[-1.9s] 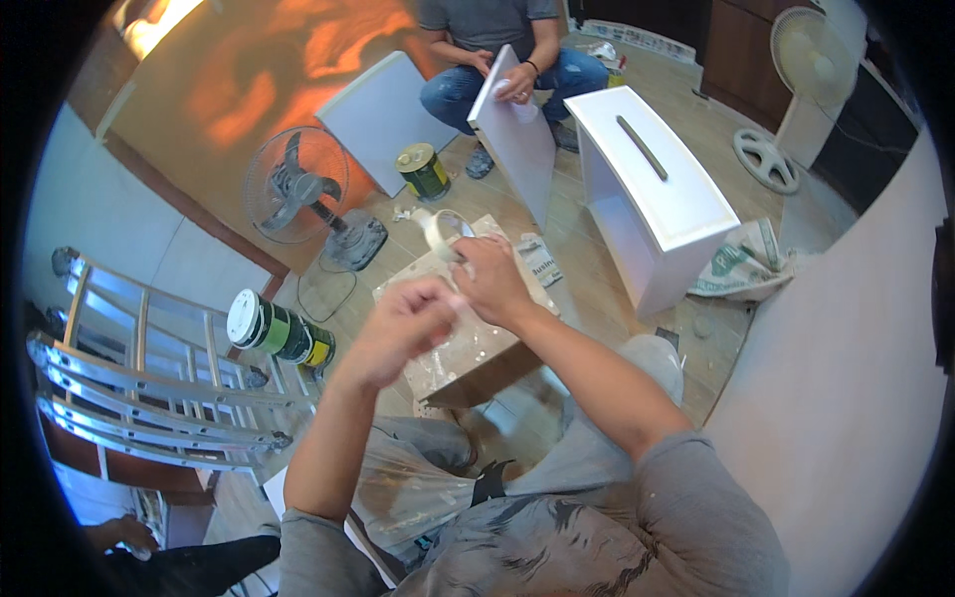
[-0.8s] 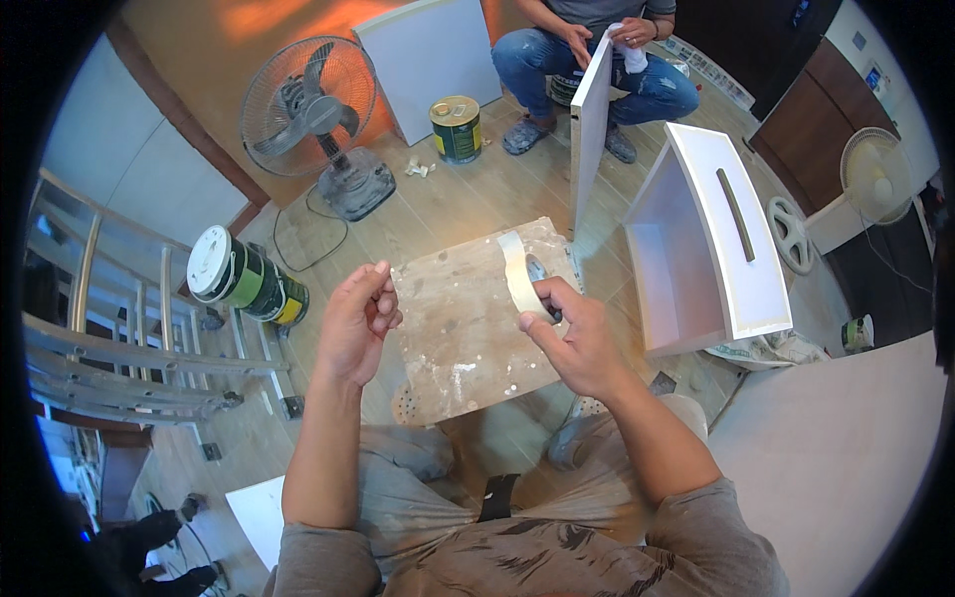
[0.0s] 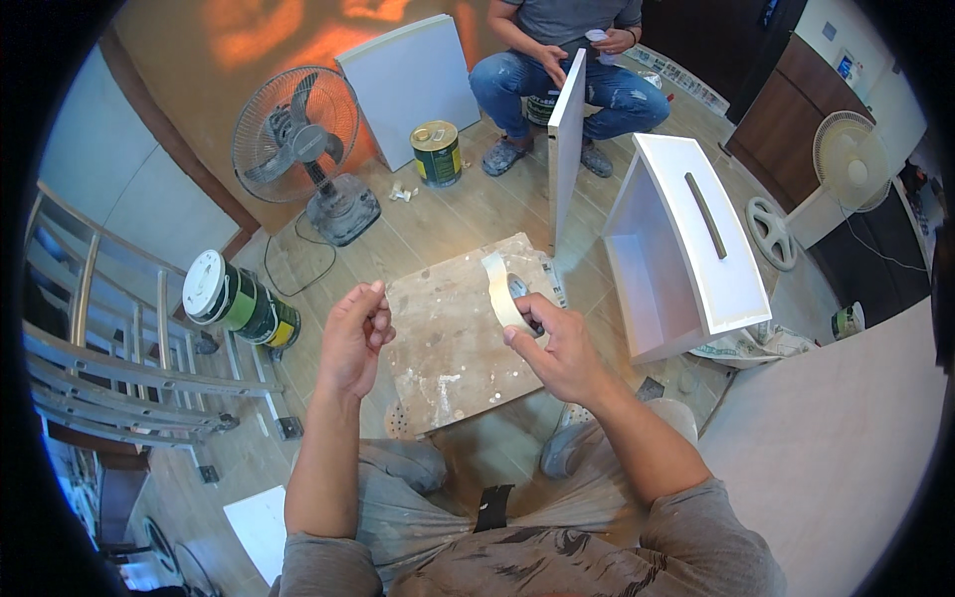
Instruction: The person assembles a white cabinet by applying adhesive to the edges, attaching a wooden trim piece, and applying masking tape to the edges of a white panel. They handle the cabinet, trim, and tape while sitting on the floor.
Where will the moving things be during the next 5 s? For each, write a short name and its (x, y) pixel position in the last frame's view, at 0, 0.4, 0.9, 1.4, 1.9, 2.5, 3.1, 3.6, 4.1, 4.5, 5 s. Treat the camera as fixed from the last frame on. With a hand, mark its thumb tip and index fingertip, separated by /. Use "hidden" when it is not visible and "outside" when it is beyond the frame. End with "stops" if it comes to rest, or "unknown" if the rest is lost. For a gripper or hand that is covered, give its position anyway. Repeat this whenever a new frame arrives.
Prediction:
roll of masking tape: (510, 301) (507, 303) (546, 266) (635, 276) hidden hidden hidden hidden hidden hidden hidden
glossy white panel: (567, 142) (567, 142) (567, 142) (567, 142) (585, 175) (598, 182) (622, 166) (563, 241) (510, 305) (502, 322) (495, 335)
left hand: (374, 281)/(379, 304) (376, 281)/(380, 304) (384, 283)/(386, 304) (477, 210)/(475, 215) (550, 105)/(531, 96) (571, 100)/(563, 93) (548, 13)/(546, 1) outside (516, 147)/(466, 141) (509, 199)/(457, 191) (512, 220)/(471, 200)
right hand: (511, 332)/(515, 318) (509, 334)/(515, 320) (542, 293)/(546, 283) (613, 263)/(624, 266) (579, 264)/(599, 255) (608, 305)/(613, 303) (637, 309)/(646, 297) (602, 408)/(613, 382) (531, 434)/(530, 438) (521, 438)/(522, 447) (519, 432)/(516, 435)

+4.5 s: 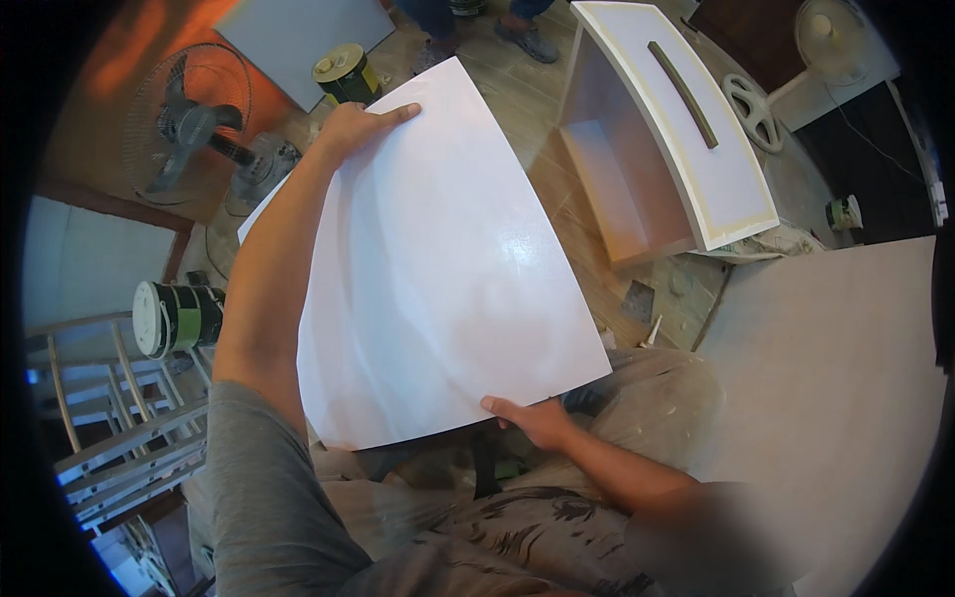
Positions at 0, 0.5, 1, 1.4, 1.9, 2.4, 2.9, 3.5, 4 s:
roll of masking tape: hidden hidden (508, 413) (544, 407) (530, 252) (516, 207) (499, 198) (509, 197) (511, 196)
left hand: (416, 112)/(360, 118) (428, 134)/(380, 124) (438, 273)/(413, 255) (504, 376)/(504, 347) (495, 184)/(483, 184) (451, 93)/(444, 97) stops
right hand: (486, 398)/(492, 404) (484, 389)/(484, 389) (493, 423)/(500, 422) (549, 431)/(529, 430) (516, 287)/(521, 273) (513, 222)/(516, 183) (510, 208)/(513, 208) (515, 207)/(517, 190) (523, 204)/(525, 208)

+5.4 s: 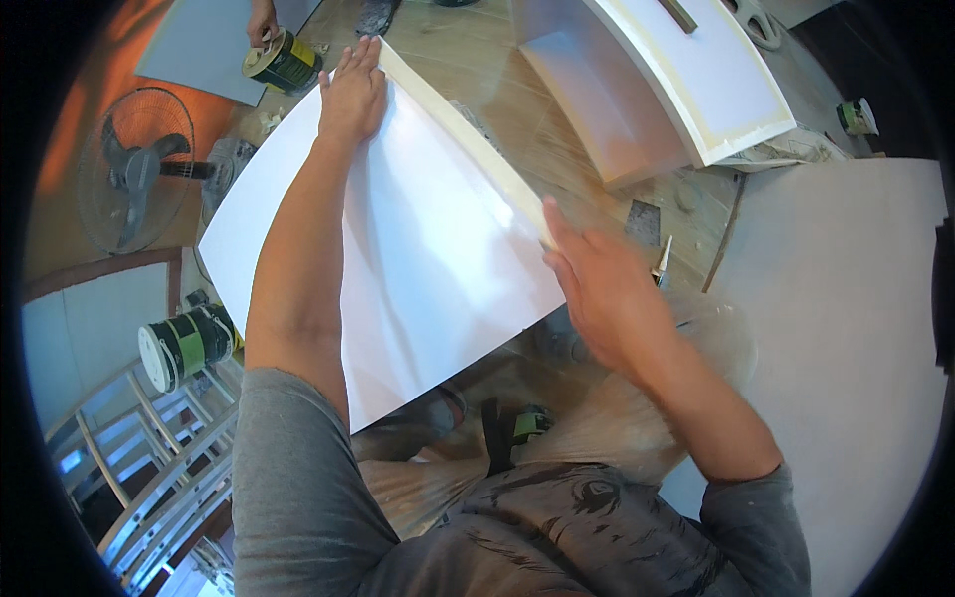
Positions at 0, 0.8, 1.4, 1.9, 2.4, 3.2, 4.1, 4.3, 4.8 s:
roll of masking tape: (549, 246) (589, 321) (590, 321) (590, 320) (670, 312) (672, 330) (591, 322) (597, 331) (602, 345)
right hand: (554, 266)/(553, 212) (588, 358)/(581, 301) (583, 352)/(581, 299) (582, 348)/(582, 298) (656, 358)/(648, 278) (675, 346)/(668, 279) (593, 347)/(586, 317) (602, 349)/(594, 315) (610, 370)/(601, 322)

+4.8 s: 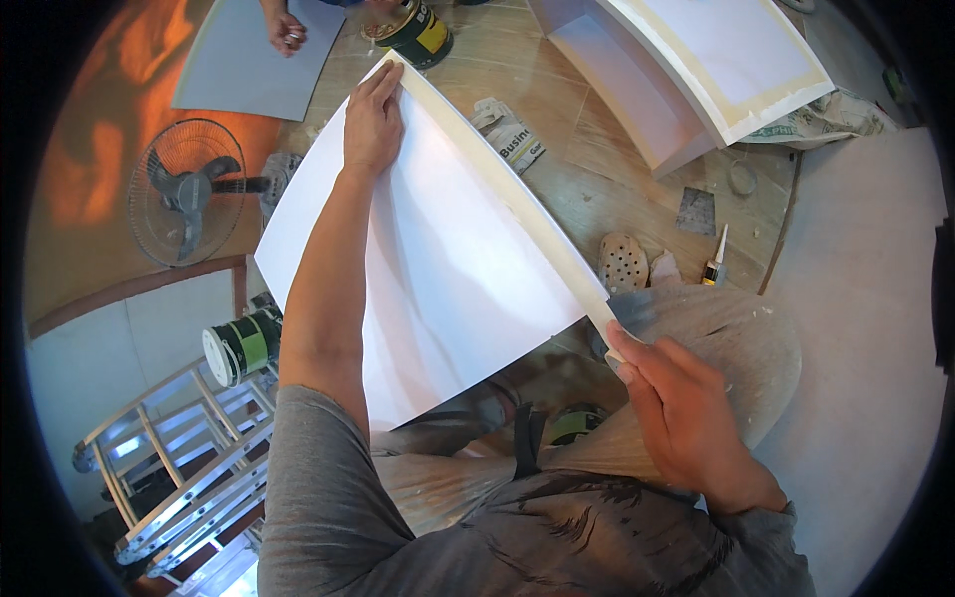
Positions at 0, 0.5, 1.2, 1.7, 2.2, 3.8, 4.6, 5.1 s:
roll of masking tape: (621, 352) (626, 345) (617, 338) (621, 335) (619, 339) (608, 336) (611, 328) (613, 324)
left hand: (389, 93)/(401, 63) (389, 98)/(403, 65) (388, 96)/(404, 65) (395, 95)/(408, 66) (416, 114)/(432, 89) (435, 128)/(449, 104) stops
right hand: (629, 379)/(621, 327) (630, 363)/(624, 322) (622, 367)/(615, 325) (625, 362)/(620, 324) (622, 363)/(618, 331) (619, 360)/(613, 335) (621, 354)/(616, 328) (619, 351)/(617, 327)

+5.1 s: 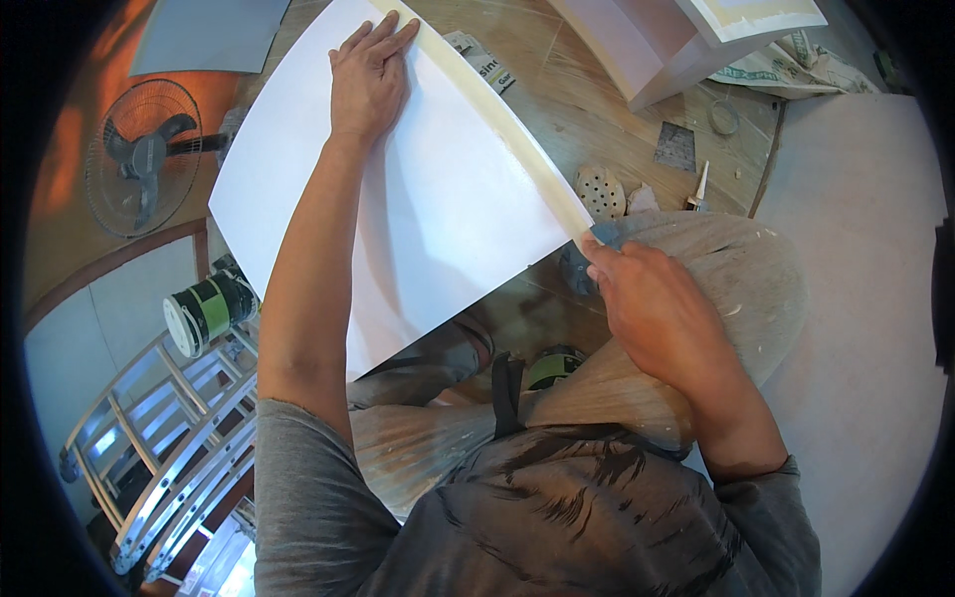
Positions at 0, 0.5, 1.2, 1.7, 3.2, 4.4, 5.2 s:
left hand: (395, 46)/(414, 23) (395, 44)/(416, 21) (434, 84)/(443, 49) (408, 71)/(421, 35) (407, 73)/(428, 33) (415, 74)/(438, 42) (416, 75)/(439, 42)
right hand: (606, 273)/(601, 249) (608, 270)/(604, 248) (608, 268)/(605, 249) (612, 299)/(607, 255) (604, 273)/(595, 249) stops

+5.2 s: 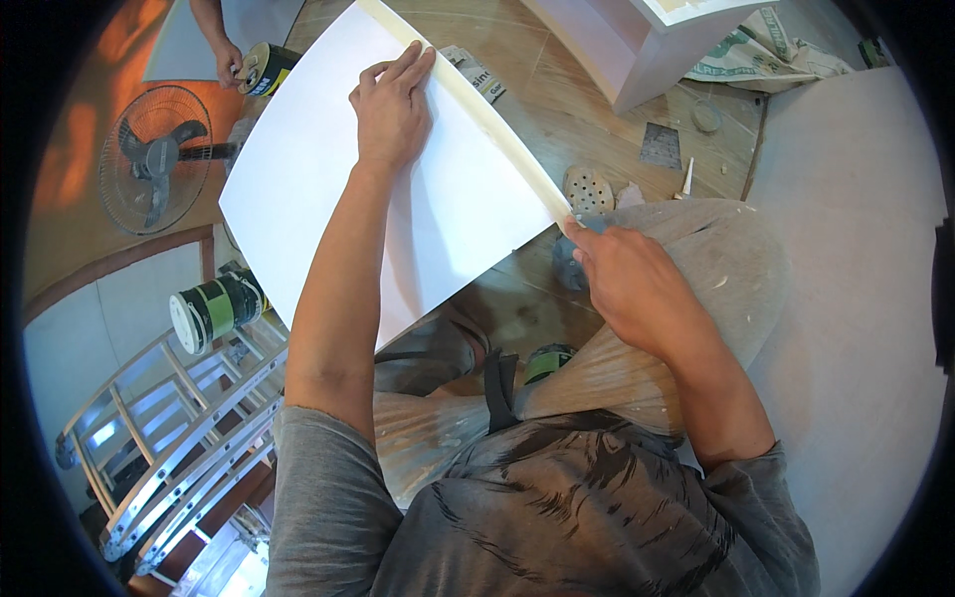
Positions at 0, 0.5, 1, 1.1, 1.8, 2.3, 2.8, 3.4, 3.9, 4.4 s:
roll of masking tape: (579, 227) (579, 227) (579, 226) (579, 225) (579, 226) (577, 225) (575, 217) (593, 238) (611, 221) (620, 205)
left hand: (412, 82)/(432, 53) (413, 83)/(432, 53) (411, 86)/(432, 54) (411, 86)/(432, 54) (412, 84)/(434, 53) (419, 87)/(435, 52) (522, 228)/(542, 179) (539, 249)/(560, 213) (591, 197)/(599, 193) (605, 178)/(610, 177)
right hand: (589, 252)/(579, 229) (593, 252)/(584, 228) (593, 251)/(581, 229) (592, 253)/(581, 228) (594, 259)/(583, 226) (594, 253)/(582, 228) (588, 248)/(572, 221) (598, 253)/(574, 214) (605, 260)/(589, 219) (346, 491)/(338, 473)

